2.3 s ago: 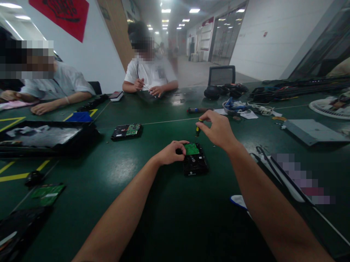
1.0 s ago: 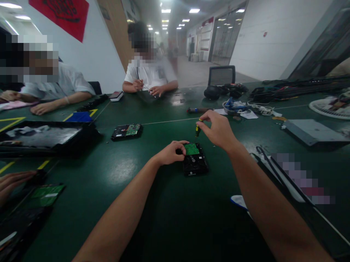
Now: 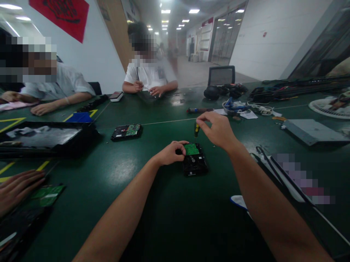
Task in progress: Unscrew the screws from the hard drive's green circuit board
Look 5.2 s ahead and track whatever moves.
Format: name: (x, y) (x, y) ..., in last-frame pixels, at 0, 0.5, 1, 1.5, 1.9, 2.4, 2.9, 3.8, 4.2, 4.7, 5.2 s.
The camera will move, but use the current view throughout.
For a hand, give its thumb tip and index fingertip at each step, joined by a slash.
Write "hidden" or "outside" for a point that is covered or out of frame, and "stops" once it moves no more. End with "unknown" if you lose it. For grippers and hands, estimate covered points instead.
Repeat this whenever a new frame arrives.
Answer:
yellow and black screwdriver: (197, 130) (196, 130) (197, 129) (198, 131) (199, 132) (196, 134) (199, 135) (194, 136) (194, 136) (196, 128) (199, 131)
right hand: (199, 121)/(198, 122) (200, 121)/(199, 122) (200, 122)/(199, 121) (198, 123)/(201, 123) (196, 124)/(201, 125) (193, 124)/(192, 130) (193, 123)/(197, 128) (189, 128)/(191, 132) (190, 127)/(192, 131) (190, 128)/(191, 127) (191, 132)/(196, 130)

